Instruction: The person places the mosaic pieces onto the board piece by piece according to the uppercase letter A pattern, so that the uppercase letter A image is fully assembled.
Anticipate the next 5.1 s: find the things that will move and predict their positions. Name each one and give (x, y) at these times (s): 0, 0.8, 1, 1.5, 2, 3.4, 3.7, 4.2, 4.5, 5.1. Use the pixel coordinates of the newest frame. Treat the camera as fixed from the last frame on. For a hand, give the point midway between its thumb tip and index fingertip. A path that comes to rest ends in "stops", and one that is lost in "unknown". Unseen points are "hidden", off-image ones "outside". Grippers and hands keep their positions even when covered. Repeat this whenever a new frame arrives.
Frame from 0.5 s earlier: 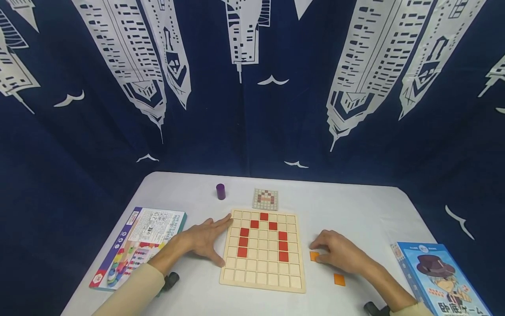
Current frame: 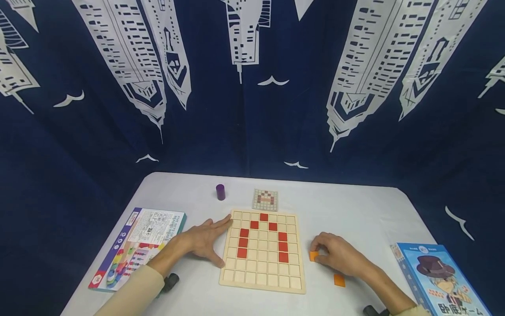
orange square mosaic tile: (314, 256) (288, 244) (272, 242) (253, 244) stops
right hand: (320, 256) (293, 242) (278, 240) (259, 240) (258, 241) (304, 235) (329, 239) (335, 248) stops

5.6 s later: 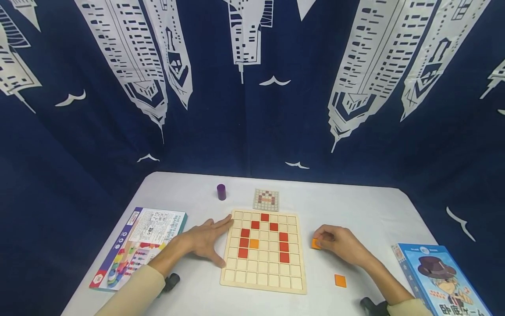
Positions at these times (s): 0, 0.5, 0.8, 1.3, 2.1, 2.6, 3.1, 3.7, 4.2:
orange square mosaic tile: (316, 243) (281, 239) (268, 240) (263, 244) stops
orange square mosaic tile: (340, 281) (340, 281) (340, 281) (340, 281) (340, 281) (340, 281) (340, 281) (339, 280) (334, 272)
right hand: (320, 242) (287, 237) (275, 238) (269, 242) (268, 242) (279, 241) (323, 252) (341, 279) (337, 275)

